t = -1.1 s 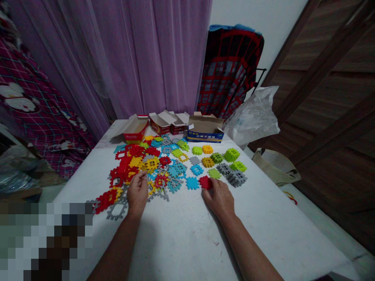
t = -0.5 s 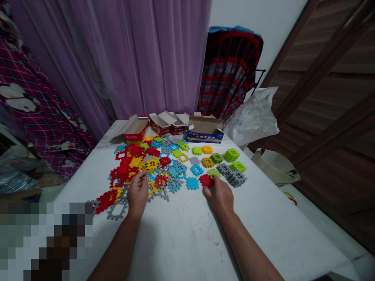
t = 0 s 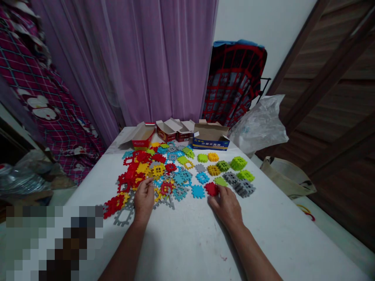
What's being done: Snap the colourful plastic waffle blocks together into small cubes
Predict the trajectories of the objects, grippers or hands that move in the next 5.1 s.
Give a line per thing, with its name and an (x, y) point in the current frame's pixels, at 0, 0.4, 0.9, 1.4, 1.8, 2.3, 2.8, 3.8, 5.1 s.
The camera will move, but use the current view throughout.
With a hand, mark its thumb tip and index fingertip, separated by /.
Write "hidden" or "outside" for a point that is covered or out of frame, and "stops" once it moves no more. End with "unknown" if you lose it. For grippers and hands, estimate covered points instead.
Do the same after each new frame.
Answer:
grey waffle block: hidden hidden hidden (180, 147) (179, 172) (182, 174) (208, 171) (211, 188) (200, 167)
right hand: (212, 195)/(215, 186) (207, 177)/(205, 174) (181, 151)/(181, 145) (180, 148)/(179, 146) (183, 168)/(180, 164) (182, 183)/(176, 170) (205, 175)/(212, 167) (209, 192)/(217, 187) (203, 168)/(205, 168)

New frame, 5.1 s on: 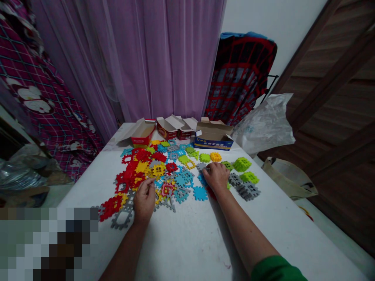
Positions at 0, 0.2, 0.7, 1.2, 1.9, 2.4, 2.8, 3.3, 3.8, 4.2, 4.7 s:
left hand: (153, 184)/(155, 180) (153, 184)/(155, 180) (153, 184)/(154, 180) (153, 184)/(154, 180) (153, 184)/(154, 180) (152, 184)/(154, 180) (153, 185)/(157, 181) (157, 189)/(162, 185) (160, 190)/(165, 188) (159, 188)/(164, 186) (158, 188)/(163, 185)
right hand: (206, 169)/(207, 169) (214, 170)/(210, 168) (211, 167)/(197, 160) (208, 170)/(196, 161) (207, 172)/(196, 163) (207, 167)/(199, 166) (192, 187)/(187, 185) (191, 203)/(186, 202) (202, 193)/(196, 191) (192, 180)/(194, 175) (190, 183)/(189, 167)

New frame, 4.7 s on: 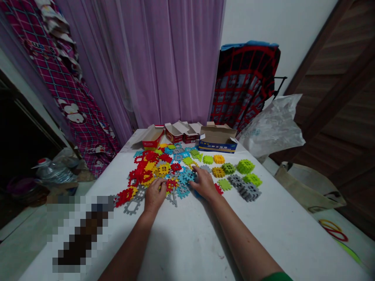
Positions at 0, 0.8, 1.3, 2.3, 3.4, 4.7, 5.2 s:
right hand: (191, 181)/(192, 167) (191, 194)/(182, 178) (197, 185)/(190, 175) (183, 156)/(187, 153) (175, 187)/(174, 185) (205, 178)/(214, 178) (204, 180)/(213, 180)

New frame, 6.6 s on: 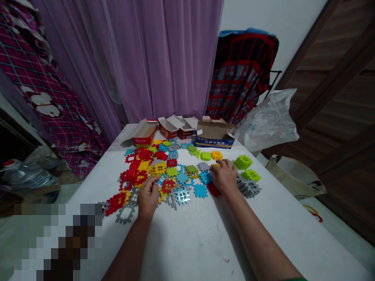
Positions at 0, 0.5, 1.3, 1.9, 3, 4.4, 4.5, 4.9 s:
right hand: (212, 171)/(210, 170) (210, 169)/(208, 172) (203, 181)/(207, 172) (203, 181)/(207, 175) (208, 190)/(206, 190) (181, 182)/(182, 176) (178, 183)/(182, 178) (180, 181)/(183, 174)

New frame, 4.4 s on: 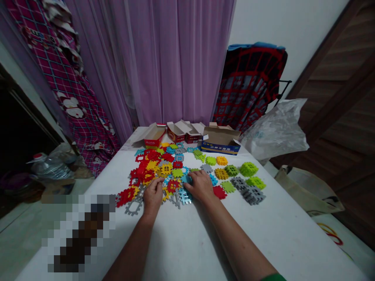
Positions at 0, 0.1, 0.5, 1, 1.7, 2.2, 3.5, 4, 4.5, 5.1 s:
light blue waffle block: (186, 179) (186, 179) (187, 178) (210, 191) (232, 201) (234, 201) (193, 161) stops
right hand: (185, 183)/(187, 177) (183, 184)/(187, 179) (185, 182)/(188, 176) (210, 196)/(212, 187) (233, 207)/(235, 199) (234, 206)/(241, 199) (208, 169)/(207, 172) (223, 186)/(219, 187) (206, 193)/(203, 191) (199, 197)/(195, 194)

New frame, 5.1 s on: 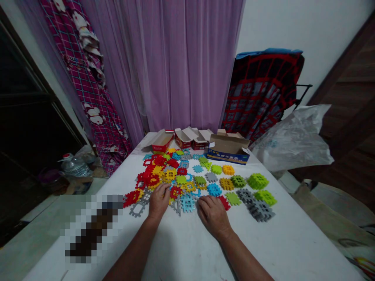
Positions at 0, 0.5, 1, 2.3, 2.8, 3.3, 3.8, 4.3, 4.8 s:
red waffle block: hidden hidden hidden (193, 166) (209, 177) (289, 196) (284, 201) stops
right hand: (200, 205)/(197, 202) (201, 206)/(198, 202) (198, 190)/(195, 188) (197, 166)/(195, 169) (209, 182)/(214, 175) (283, 199)/(296, 200) (280, 204)/(288, 204) (290, 210)/(294, 207) (236, 182)/(232, 178)

